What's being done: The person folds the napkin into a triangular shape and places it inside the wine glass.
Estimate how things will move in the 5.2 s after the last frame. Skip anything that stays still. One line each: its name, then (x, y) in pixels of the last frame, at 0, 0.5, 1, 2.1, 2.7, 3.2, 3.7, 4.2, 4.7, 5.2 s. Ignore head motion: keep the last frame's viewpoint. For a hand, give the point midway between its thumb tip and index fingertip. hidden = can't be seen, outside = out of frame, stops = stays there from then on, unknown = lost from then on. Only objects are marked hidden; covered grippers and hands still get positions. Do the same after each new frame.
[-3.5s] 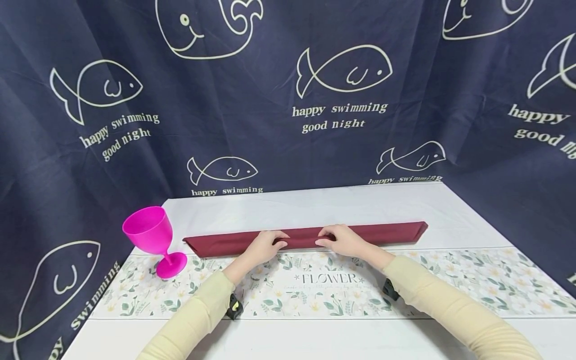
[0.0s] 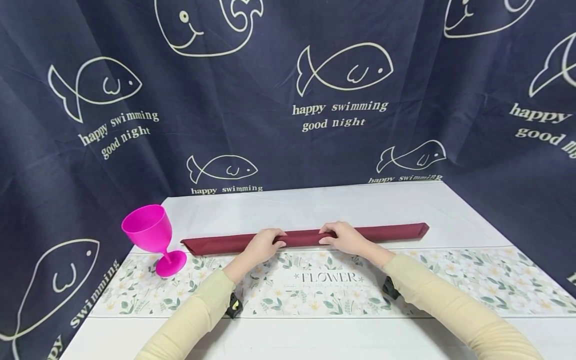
dark red cloth napkin: (303, 238) (303, 241) (303, 243) (304, 245) (304, 245) (304, 249) (304, 253) (302, 245) (303, 231) (304, 218)
left hand: (292, 240) (291, 239) (291, 241) (292, 242) (289, 243) (295, 245) (292, 249) (296, 240) (296, 225) (296, 215)
right hand: (325, 239) (324, 238) (325, 241) (327, 242) (327, 240) (323, 243) (323, 252) (316, 246) (321, 233) (320, 216)

